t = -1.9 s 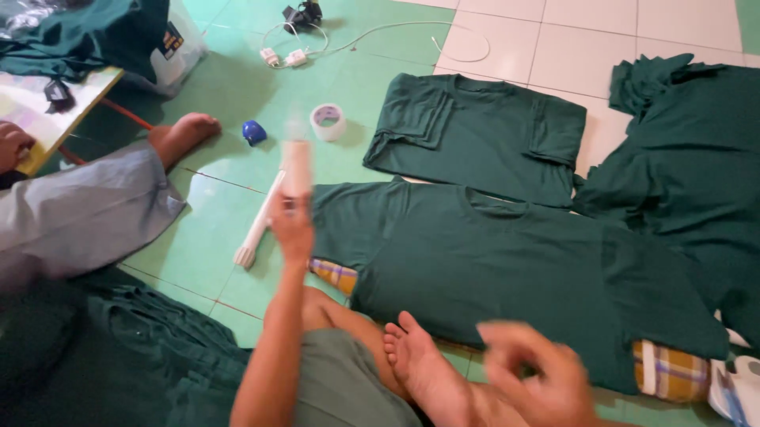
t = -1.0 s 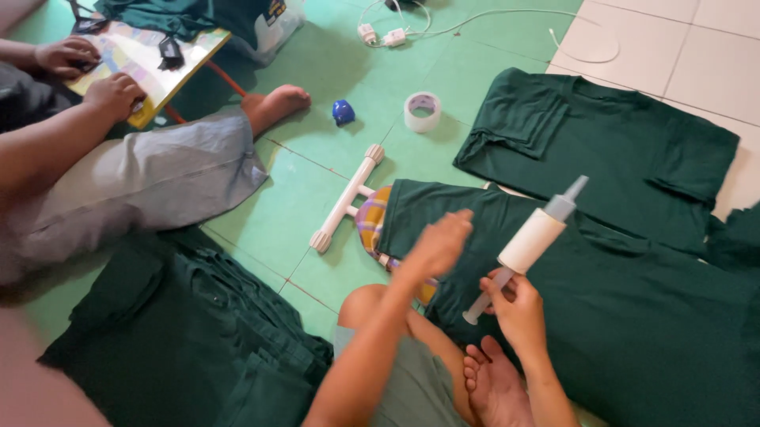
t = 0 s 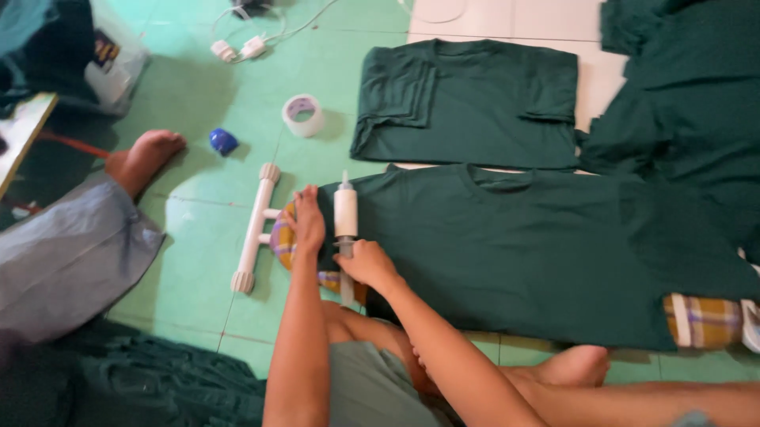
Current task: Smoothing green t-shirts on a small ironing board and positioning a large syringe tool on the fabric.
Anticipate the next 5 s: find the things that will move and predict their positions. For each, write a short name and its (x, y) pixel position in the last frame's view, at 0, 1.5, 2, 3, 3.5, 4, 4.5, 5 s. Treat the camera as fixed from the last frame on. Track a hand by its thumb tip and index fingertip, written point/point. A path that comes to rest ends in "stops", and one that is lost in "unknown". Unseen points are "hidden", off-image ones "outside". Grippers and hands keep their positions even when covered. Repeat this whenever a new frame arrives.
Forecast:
small blue thread snips: hidden (649, 268) (359, 206) (226, 238) stops
left hand: (316, 199)/(315, 188) (544, 289)/(548, 277) (356, 223)/(357, 216) (234, 248)/(233, 250) (244, 233)/(234, 248) (339, 220)/(324, 224) (352, 220)/(342, 230) (275, 191)/(285, 192)
right hand: (338, 254)/(355, 260) (624, 289)/(651, 278) (489, 297)/(495, 262) (509, 287)/(507, 276) (509, 285)/(507, 274) (510, 283)/(508, 275) (388, 280)/(392, 274) (340, 262)/(349, 262)

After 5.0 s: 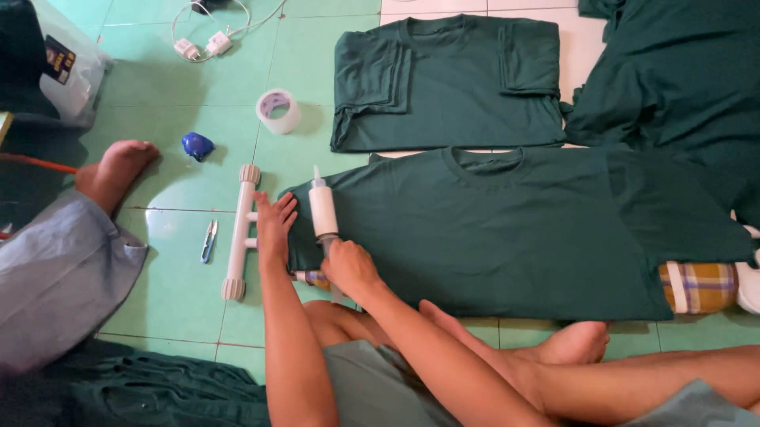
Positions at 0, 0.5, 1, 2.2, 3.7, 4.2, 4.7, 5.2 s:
large clear plastic syringe: (327, 235) (344, 211) (437, 204) (605, 204) outside (738, 186) (649, 207) (744, 222)
white lint roll: (323, 211) (343, 182) (437, 178) (604, 178) outside (739, 155) (650, 177) (759, 193)
left hand: (253, 196)/(266, 195) (281, 192)/(279, 190) (365, 206)/(337, 183) (367, 204)/(334, 182) (649, 250)/(655, 215) outside/(750, 335) (557, 261)/(536, 218) (561, 271)/(534, 221)
right hand: (329, 262)/(339, 260) (344, 240)/(351, 235) (435, 224)/(444, 227) (599, 228)/(606, 219) outside (736, 221)/(738, 207) (648, 236)/(656, 228) (727, 244)/(741, 241)

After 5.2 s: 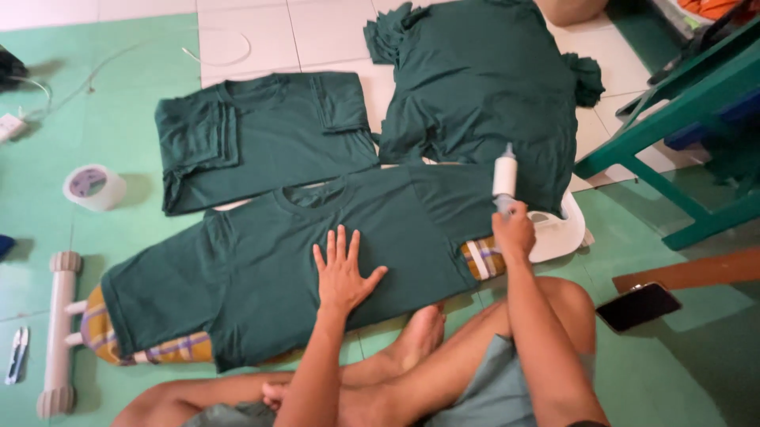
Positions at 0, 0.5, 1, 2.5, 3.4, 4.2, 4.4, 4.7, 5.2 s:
large clear plastic syringe: (503, 199) (483, 218) (452, 247) (491, 257) (321, 293) (295, 190) (308, 214) (372, 287) (359, 222)
white lint roll: (505, 177) (479, 190) (441, 226) (489, 233) (304, 301) (275, 189) (287, 215) (355, 291) (344, 224)
left hand: (385, 272)/(357, 236) (389, 277)/(357, 232) (394, 286)/(360, 231) (362, 303)/(341, 273) (223, 274)/(187, 251) (215, 272)/(174, 251) (208, 258)/(164, 250) (241, 257)/(210, 240) (241, 258)/(212, 241)
right hand: (499, 218)/(508, 213) (484, 240)/(491, 229) (459, 269)/(466, 252) (486, 284)/(496, 276) (336, 294)/(327, 284) (306, 198)/(300, 188) (322, 221)/(316, 212) (388, 287)/(378, 277) (373, 225)/(367, 216)

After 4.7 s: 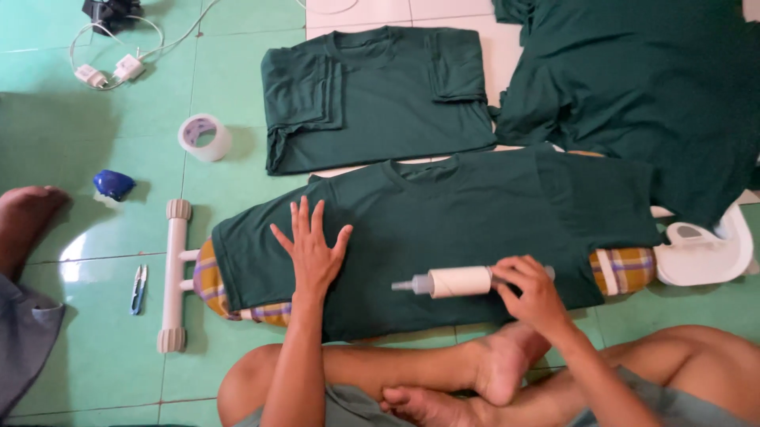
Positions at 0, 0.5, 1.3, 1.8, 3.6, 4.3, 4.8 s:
large clear plastic syringe: (480, 280) (470, 205) (504, 259) (509, 262) (546, 247) (572, 273) (554, 170)
white lint roll: (460, 281) (452, 205) (466, 250) (463, 254) (516, 246) (544, 277) (527, 165)
left hand: (348, 229)/(319, 206) (347, 229)/(318, 207) (346, 233)/(323, 209) (374, 239)/(361, 213) unknown
right hand: (498, 283)/(489, 271) (486, 211)/(479, 200) (528, 272)/(522, 247) (533, 271)/(526, 257) (562, 251)/(559, 244) (597, 271)/(584, 267) (566, 175)/(563, 167)

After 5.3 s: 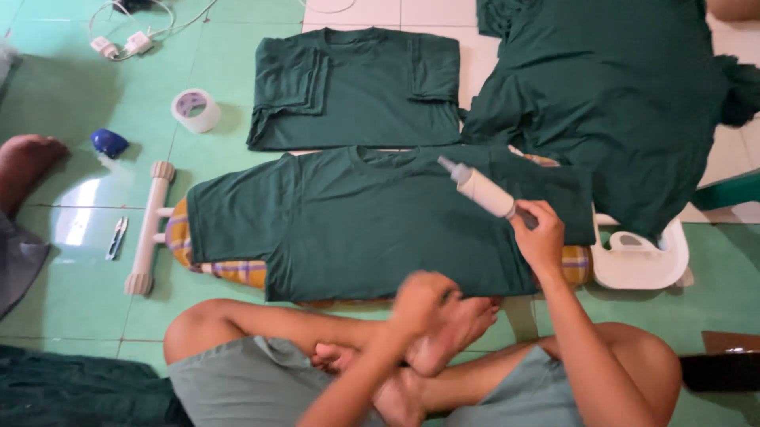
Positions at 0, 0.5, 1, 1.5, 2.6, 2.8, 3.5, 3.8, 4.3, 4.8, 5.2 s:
large clear plastic syringe: (501, 204) (436, 233) (433, 275) (412, 246) (334, 191) (340, 162) (465, 219) (455, 246) (444, 241) stops
white lint roll: (486, 193) (419, 231) (413, 275) (391, 246) (314, 190) (316, 158) (338, 201) (338, 201) (337, 204) (329, 201) (309, 185)
left hand: (458, 296)/(455, 292) (313, 309)/(313, 238) (307, 286)/(275, 230) (306, 220)/(289, 190) (252, 199)/(223, 185) (251, 200)/(219, 185) (270, 198)/(246, 175) (320, 236)/(312, 200) (321, 215)/(309, 194) (307, 205)/(309, 200) (287, 203)/(292, 202)
right hand: (512, 216)/(514, 205) (450, 239)/(446, 229) (450, 279)/(441, 270) (424, 248)/(417, 241) (350, 191)/(343, 183) (351, 166)/(347, 160) (487, 236)/(486, 226) (476, 257)/(472, 246) (465, 253)/(459, 241) (457, 248)/(454, 237) (460, 247)/(460, 237)

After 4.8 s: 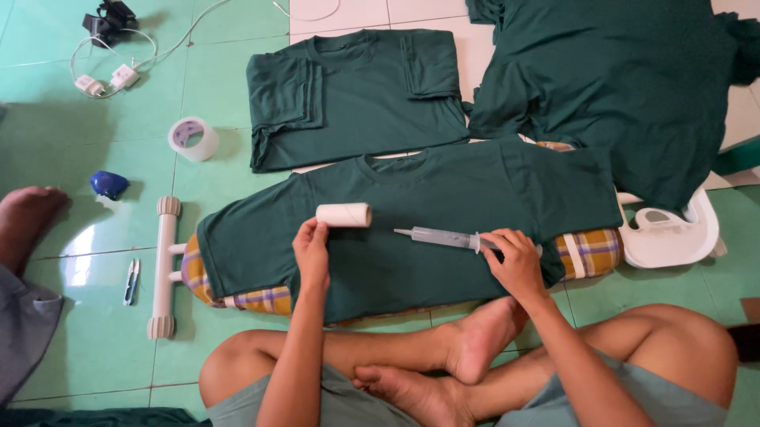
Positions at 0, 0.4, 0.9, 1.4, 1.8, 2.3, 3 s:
large clear plastic syringe: (463, 241) (467, 237) (485, 232) (494, 243) (484, 252) (453, 230) (458, 237)
white lint roll: (343, 215) (321, 202) (392, 226) (439, 239) (465, 249) (425, 236) (431, 242)
left hand: (323, 222)/(324, 217) (303, 223)/(307, 222) (370, 238)/(373, 234) (419, 247)/(414, 248) (435, 244)/(432, 236) (395, 240)/(402, 235) (400, 247)/(405, 247)
right hand: (484, 248)/(479, 236) (487, 246)/(486, 236) (507, 242)/(506, 232) (513, 251)/(515, 238) (509, 268)/(509, 253) (576, 240)/(578, 242) (559, 247)/(566, 253)

